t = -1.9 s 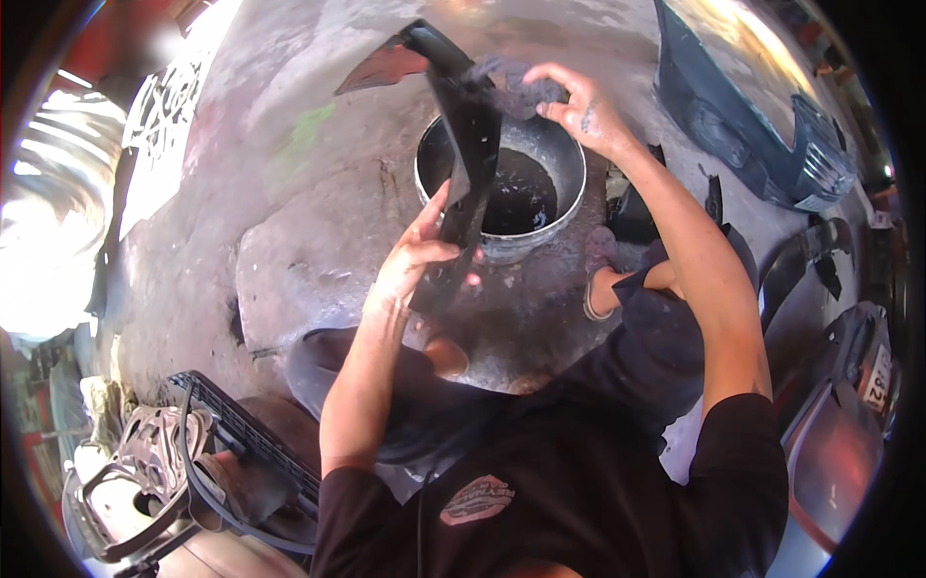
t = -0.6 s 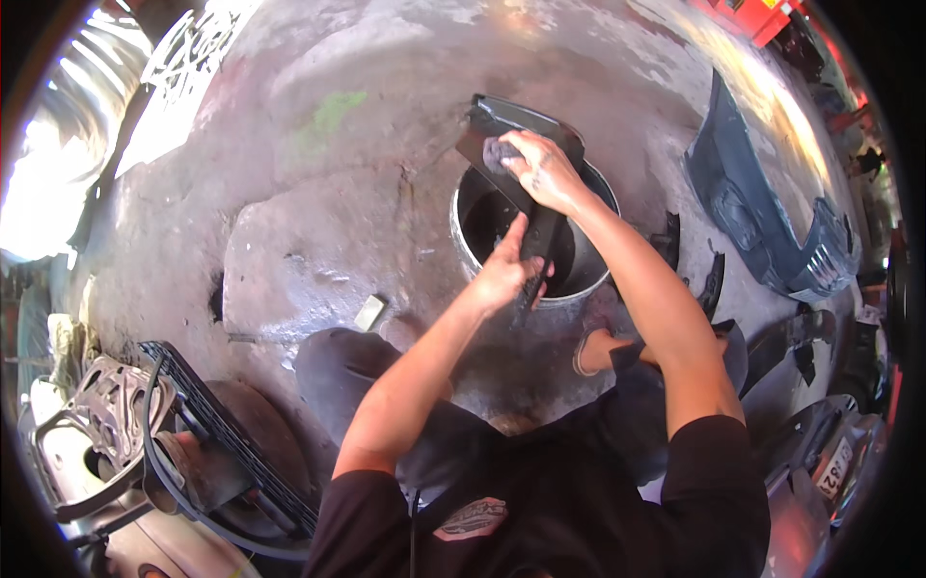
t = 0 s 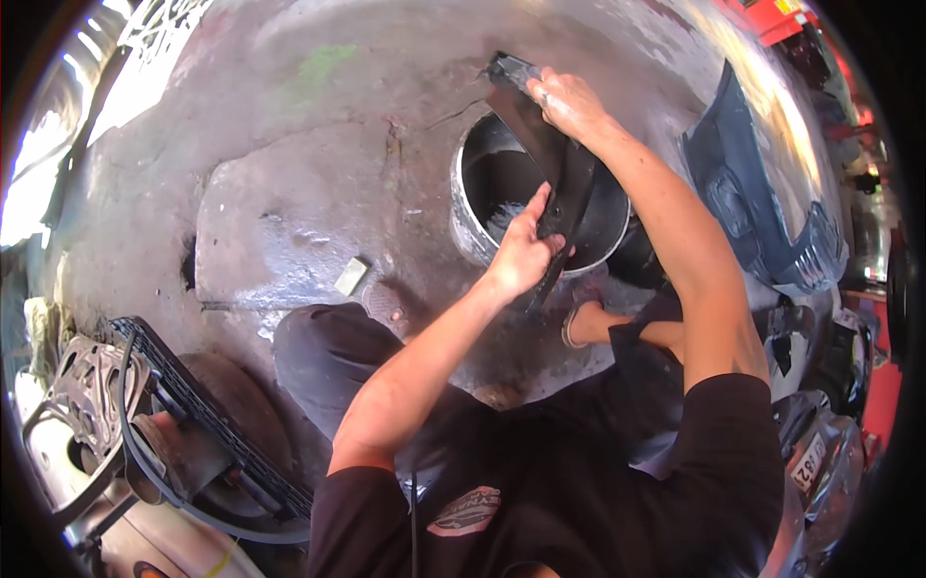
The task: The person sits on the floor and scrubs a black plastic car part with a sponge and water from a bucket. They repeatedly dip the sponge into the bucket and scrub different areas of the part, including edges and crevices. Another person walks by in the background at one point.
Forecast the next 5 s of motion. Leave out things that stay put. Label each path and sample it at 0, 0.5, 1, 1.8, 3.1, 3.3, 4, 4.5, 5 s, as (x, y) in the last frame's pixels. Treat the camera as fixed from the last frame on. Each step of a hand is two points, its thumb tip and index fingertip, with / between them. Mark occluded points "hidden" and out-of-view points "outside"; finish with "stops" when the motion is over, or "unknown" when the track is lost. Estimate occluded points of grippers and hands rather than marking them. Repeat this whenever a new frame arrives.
black plastic mud flap: (561, 159) (552, 110) (557, 89) (572, 83) (564, 95) (555, 82) (568, 97) (579, 104) (566, 85)
gray cleaning rag: (532, 82) (562, 124) (558, 126) (551, 128) (553, 167) (558, 172) (577, 188) (560, 187) (553, 160)
left hand: (560, 243)/(545, 188) (563, 201)/(547, 146) (541, 186)/(534, 135) (540, 159)/(548, 179) (539, 151)/(558, 166) (539, 155)/(562, 161) (547, 154)/(559, 150) (538, 153)/(556, 150) (536, 159)/(554, 162)
right hand: (546, 99)/(541, 95) (570, 145)/(571, 131) (543, 127)/(548, 117) (559, 133)/(559, 124) (562, 158)/(565, 147) (560, 180)/(564, 171) (588, 200)/(588, 185) (551, 210)/(556, 193) (552, 157)/(564, 152)

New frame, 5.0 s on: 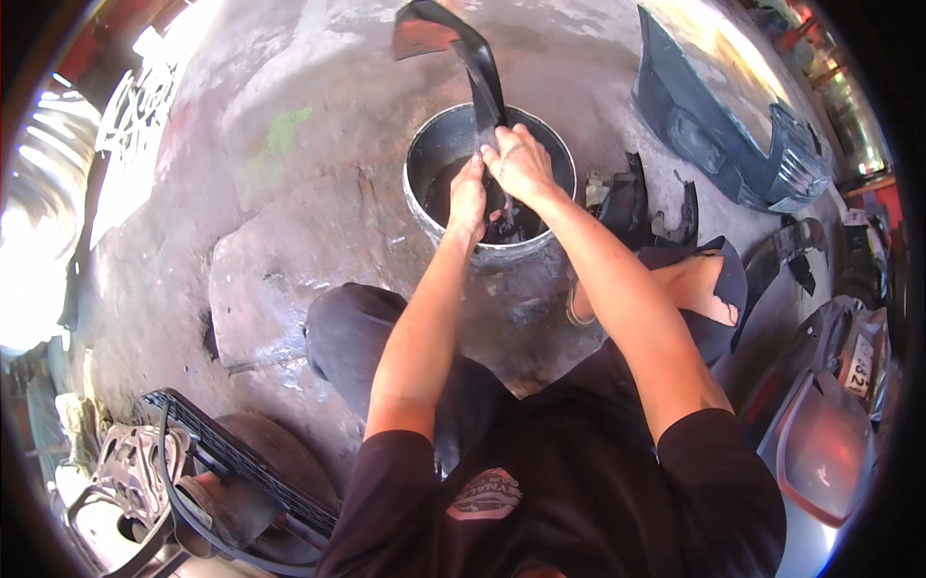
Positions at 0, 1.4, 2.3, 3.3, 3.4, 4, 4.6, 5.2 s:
black plastic mud flap: (482, 84) (462, 130) (499, 151) (511, 140) (511, 141) (508, 142) (497, 108) (487, 99)
gray cleaning rag: (493, 153) (440, 101) (448, 90) (457, 77) (468, 75) (529, 112) (514, 115) (512, 131)
left hand: (477, 156)/(496, 154) (469, 211)/(470, 193) (496, 234)/(498, 245) (498, 228)/(496, 235) (499, 228)/(495, 235) (504, 222)/(501, 234) (505, 195)/(496, 202) (504, 169)/(504, 178)
right hand: (491, 150)/(502, 143) (446, 111)/(446, 101) (445, 95)/(448, 80) (469, 76)/(473, 69) (474, 78)/(478, 73) (526, 118)/(529, 108) (522, 122)/(522, 117) (496, 128)/(500, 119)

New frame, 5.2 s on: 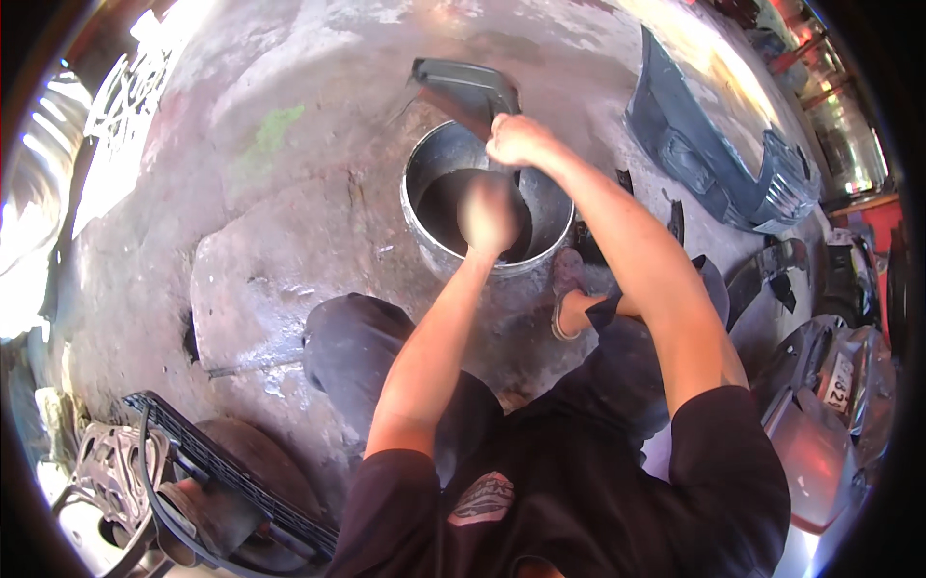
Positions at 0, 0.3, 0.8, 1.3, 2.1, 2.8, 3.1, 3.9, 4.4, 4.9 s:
black plastic mud flap: (485, 113) (493, 116) (482, 112) (466, 115) (461, 123) (401, 139) (409, 128) (416, 134) (446, 134) (447, 145)
gray cleaning rag: (508, 147) (506, 157) (503, 187) (495, 218) hidden hidden hidden (486, 177) (499, 179) (505, 187)
left hand: (497, 185)/(496, 194) (504, 183)/(514, 192) (474, 160)/(504, 164) (484, 182)/(493, 180) (482, 197)/(483, 181) (465, 175)/(464, 191) (456, 174)/(449, 189) (469, 186)/(456, 180) (452, 185)/(447, 177) (432, 215)/(448, 196)
right hand: (493, 144)/(497, 134) (503, 166)/(509, 163) (505, 215)/(512, 212) (498, 244)/(502, 236) (493, 248)/(495, 239) (491, 240)/(486, 232) (481, 215)/(479, 206) (489, 165)/(480, 154) (511, 176)/(502, 167) (497, 172)/(495, 155)

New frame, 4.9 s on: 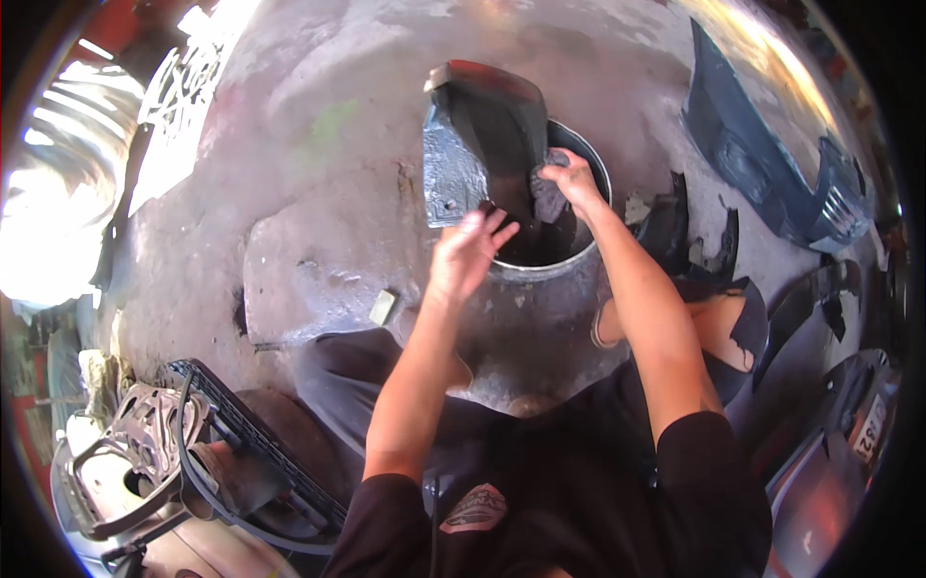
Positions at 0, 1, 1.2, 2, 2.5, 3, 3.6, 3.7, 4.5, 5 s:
black plastic mud flap: (486, 144) (476, 159) (448, 144) (459, 143) (463, 119) (484, 116) (507, 110) (495, 120) (511, 111) (504, 79)
small dark sandpaper piece: hidden (579, 183) (554, 199) (552, 193) (472, 142) (471, 162) (477, 129) (477, 165) (480, 157) hidden
left hand: (463, 215)/(482, 197) (445, 203)/(442, 183) (428, 198)/(423, 177) (424, 190)/(435, 175) (436, 177)/(455, 156) (431, 157)/(458, 145) (445, 154)/(467, 140) (424, 153)/(456, 141) (451, 141)/(470, 128) (470, 134)/(490, 125)
right hand: (541, 173)/(540, 155) (566, 172)/(554, 156) (559, 203)/(553, 198) (551, 194)/(538, 183) (485, 152)/(464, 143) (482, 191)/(452, 165) (488, 154)/(463, 137) (486, 188)/(460, 173) (503, 186)/(468, 169) (509, 123)/(480, 105)

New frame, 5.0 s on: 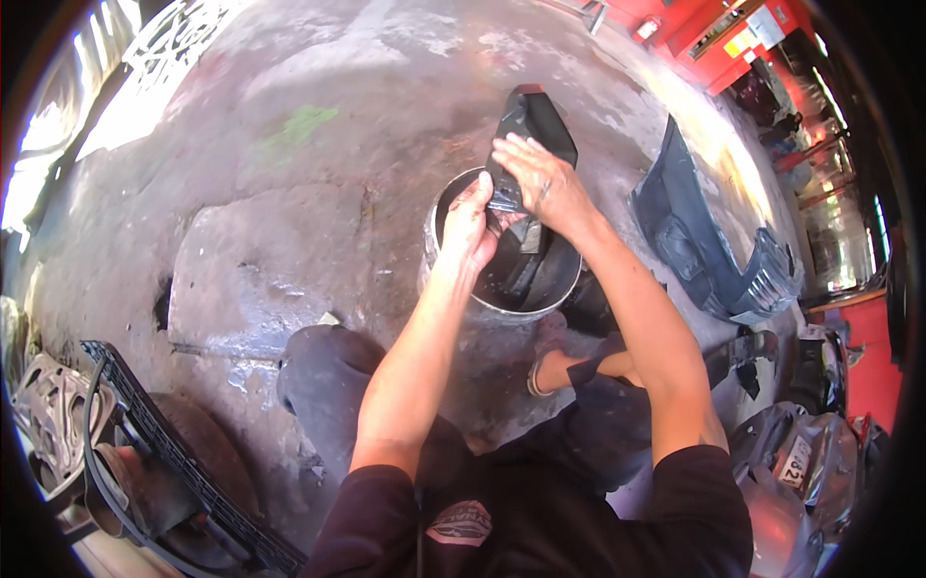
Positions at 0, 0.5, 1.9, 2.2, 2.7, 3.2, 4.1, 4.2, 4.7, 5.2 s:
black plastic mud flap: (532, 137) (543, 174) (509, 177) (518, 174) (511, 185) (500, 186) (495, 192) (491, 187) (495, 186) (496, 193)
left hand: (487, 177)/(502, 173) (545, 203)/(523, 176) (443, 194)/(457, 193) (463, 199)/(464, 195) (466, 203)/(443, 195) (451, 208)/(435, 190) (447, 210)/(438, 194) (447, 210)/(437, 195) (442, 207)/(437, 196) (439, 205)/(435, 194)
right hand: (523, 177)/(504, 153) (550, 148)/(526, 121) (483, 227)/(471, 203) (499, 207)/(486, 181) (527, 204)/(522, 182) (492, 173)/(484, 151) (487, 170)/(475, 150) (500, 178)/(490, 158) (507, 234)/(498, 203) (490, 216)/(488, 191)

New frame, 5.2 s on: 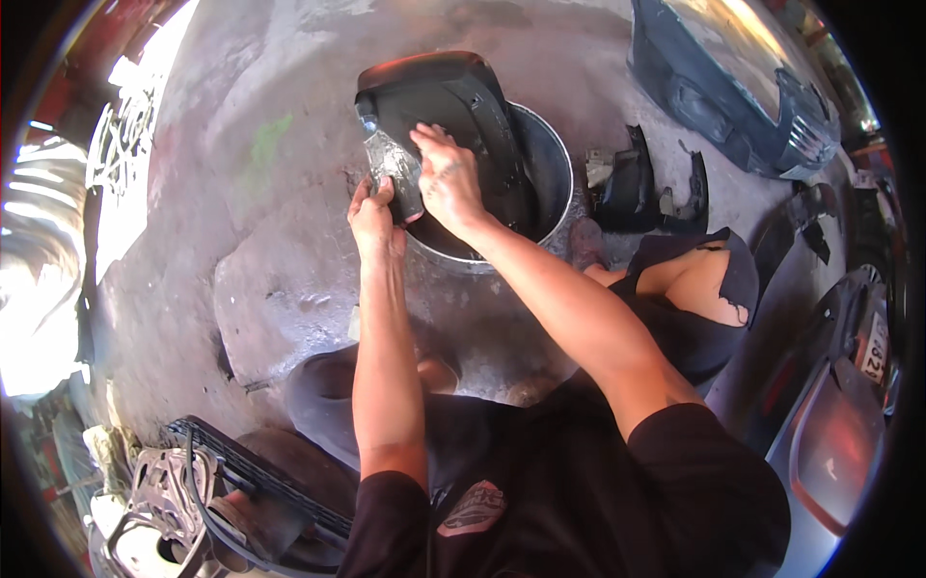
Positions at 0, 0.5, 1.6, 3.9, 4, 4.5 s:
black plastic mud flap: (441, 133) (433, 123) (429, 127) (435, 117) (444, 112) (437, 127)
small dark sandpaper piece: hidden hidden hidden (452, 161) (432, 173) hidden
left hand: (386, 176)/(381, 166) (388, 182)/(373, 176) (395, 177)/(390, 169) (396, 162)/(403, 151) (399, 161)/(406, 151) (390, 157)/(396, 170)
right hand: (441, 163)/(426, 139) (406, 143)/(383, 127) (438, 142)/(420, 128) (486, 186)/(450, 178) (461, 197)/(434, 186) (435, 118)/(405, 105)

